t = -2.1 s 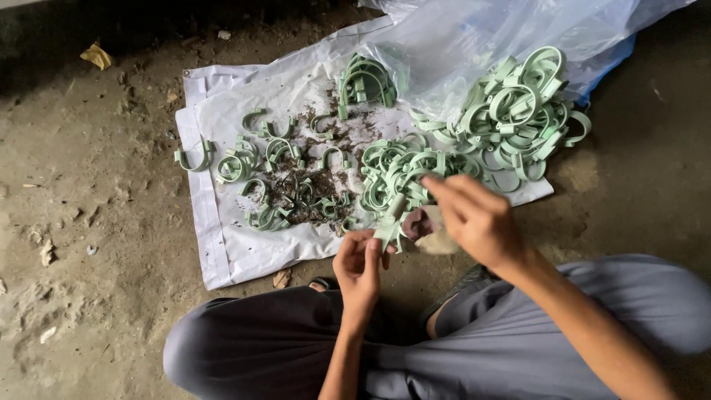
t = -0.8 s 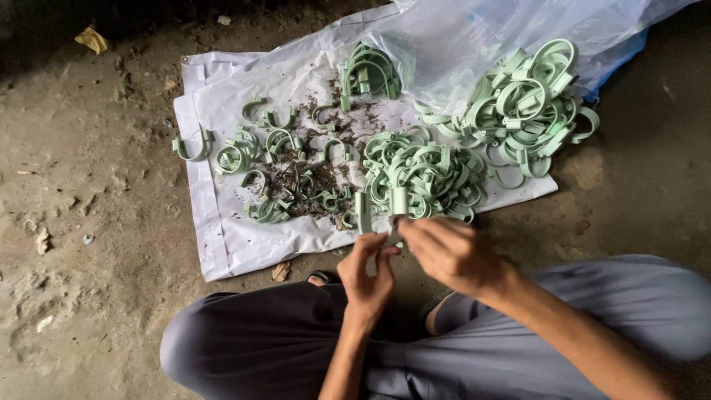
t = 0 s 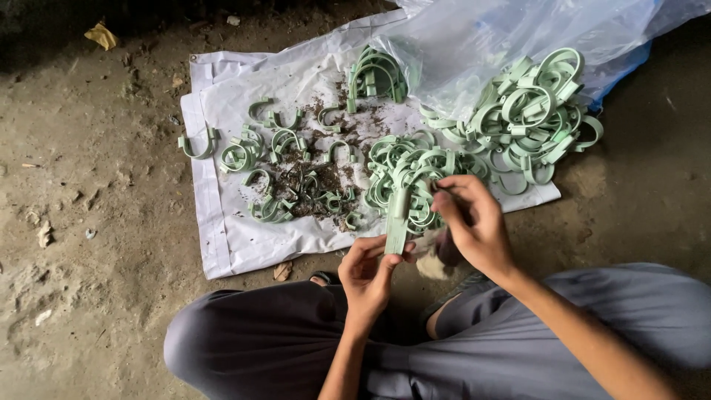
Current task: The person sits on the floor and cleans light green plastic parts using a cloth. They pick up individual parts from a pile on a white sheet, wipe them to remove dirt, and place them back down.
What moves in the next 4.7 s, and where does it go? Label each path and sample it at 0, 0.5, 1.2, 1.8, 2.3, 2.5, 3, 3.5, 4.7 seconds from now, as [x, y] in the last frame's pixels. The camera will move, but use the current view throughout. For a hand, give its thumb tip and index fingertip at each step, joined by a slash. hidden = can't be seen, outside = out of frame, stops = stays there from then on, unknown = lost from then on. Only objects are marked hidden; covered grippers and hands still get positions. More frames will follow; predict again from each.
light green U-shaped plastic clamp: [397, 226] [410, 239] [401, 229] [428, 225] [435, 226] [437, 231] [418, 214] [421, 222] [404, 231]
dirty brownish cloth rag: [442, 242] [431, 232] [455, 238] [459, 223] [463, 216] [462, 220] [462, 219] [441, 222] [424, 242]
left hand: [408, 254]/[397, 237] [420, 256]/[410, 235] [404, 255]/[397, 245] [417, 269]/[411, 244] [429, 265]/[427, 237] [433, 265]/[440, 256] [407, 247]/[413, 262] [416, 254]/[418, 261] [414, 253]/[401, 268]
right hand: [438, 196]/[437, 185] [419, 220]/[412, 216] [456, 207]/[450, 201] [439, 201]/[443, 183] [453, 202]/[452, 181] [453, 203]/[447, 185] [457, 206]/[450, 176] [441, 202]/[438, 196] [410, 225]/[398, 206]

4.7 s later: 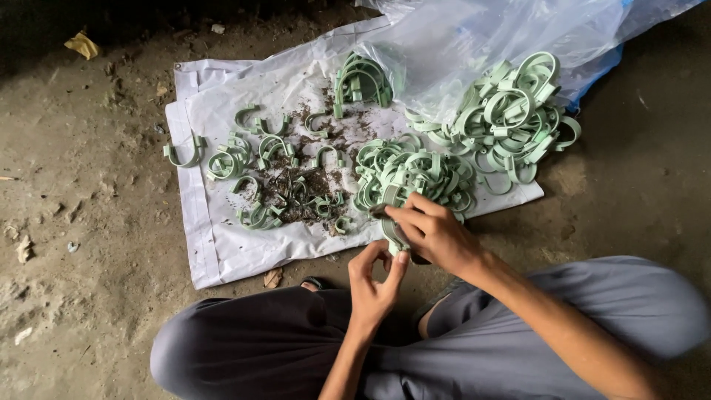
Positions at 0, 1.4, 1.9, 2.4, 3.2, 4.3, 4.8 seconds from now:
light green U-shaped plastic clamp: [392, 230] [404, 231] [402, 240] [397, 235] [402, 246] [400, 232] [388, 234]
dirty brownish cloth rag: [413, 241] [424, 237] [428, 245] [440, 226] [447, 230] [448, 250] [440, 225]
left hand: [403, 251]/[391, 267] [408, 266]/[398, 270] [393, 255]/[406, 259] [399, 256]/[387, 232] [389, 259]/[374, 231] [404, 254]/[405, 254] [405, 254]/[405, 249]
right hand: [399, 225]/[386, 206] [414, 210]/[410, 202] [409, 224]/[402, 210] [441, 192]/[437, 178] [436, 199]/[428, 188] [426, 212]/[414, 208] [430, 216]/[423, 202]

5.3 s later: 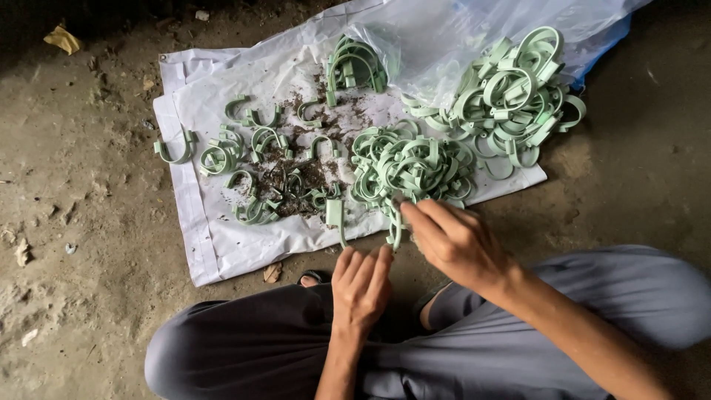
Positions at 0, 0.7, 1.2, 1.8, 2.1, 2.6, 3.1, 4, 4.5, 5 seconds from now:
light green U-shaped plastic clamp: [372, 236] [366, 236] [366, 238] [369, 238] [363, 230] [376, 235] [378, 235] [375, 232] [369, 232] [387, 236]
dirty brownish cloth rag: [413, 226] [444, 242] [416, 235] [407, 224] [401, 238] [389, 227] [389, 228] [401, 233] [424, 230] [404, 230]
left hand: [388, 257]/[388, 247] [372, 254]/[381, 250] [379, 258]/[384, 252] [385, 257]/[389, 250] [360, 248]/[376, 246] [374, 253]/[386, 253] [379, 254]/[384, 254] [361, 247]/[371, 267] [351, 256]/[368, 272] [379, 262]/[392, 246]
right hand: [415, 213]/[403, 207] [421, 228]/[410, 223] [420, 223]/[402, 216] [415, 218]/[400, 214] [406, 233]/[394, 233] [399, 224]/[388, 222] [401, 228]/[388, 221] [407, 211]/[396, 211] [427, 197]/[415, 188] [406, 226]/[395, 216]

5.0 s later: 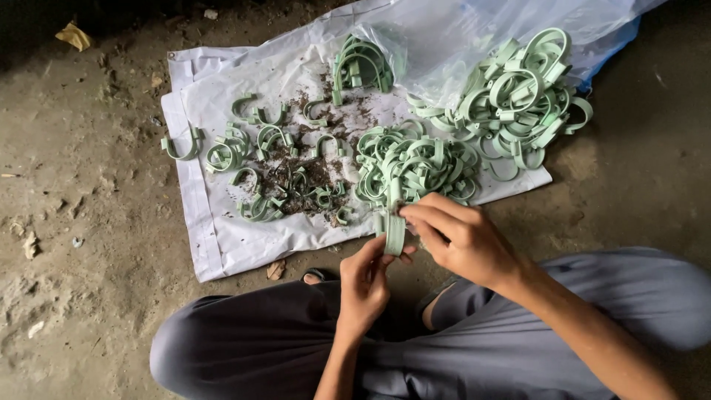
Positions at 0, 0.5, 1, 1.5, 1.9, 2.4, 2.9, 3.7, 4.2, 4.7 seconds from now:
light green U-shaped plastic clamp: [393, 231] [386, 220] [404, 233] [411, 223] [414, 225] [393, 215] [384, 214] [396, 217] [395, 206] [358, 194]
dirty brownish cloth rag: [411, 224] [397, 239] [433, 250] [441, 224] [441, 212] [439, 221] [413, 249] [442, 206] [463, 213] [425, 232]
left hand: [385, 257]/[399, 241] [380, 250]/[390, 239] [384, 254]/[397, 257] [356, 251]/[390, 247] [418, 265]/[420, 259] [398, 249]/[400, 252] [386, 260]/[373, 239] [392, 259]/[394, 254] [394, 253]/[403, 230] [374, 252]/[387, 222]
right hand: [413, 221]/[403, 211] [402, 244]/[391, 236] [408, 222]/[402, 196] [432, 199]/[439, 174] [437, 200]/[434, 181] [432, 224]/[428, 220] [408, 247]/[382, 230] [436, 198]/[444, 201] [481, 197]/[499, 175] [450, 249]/[446, 212]

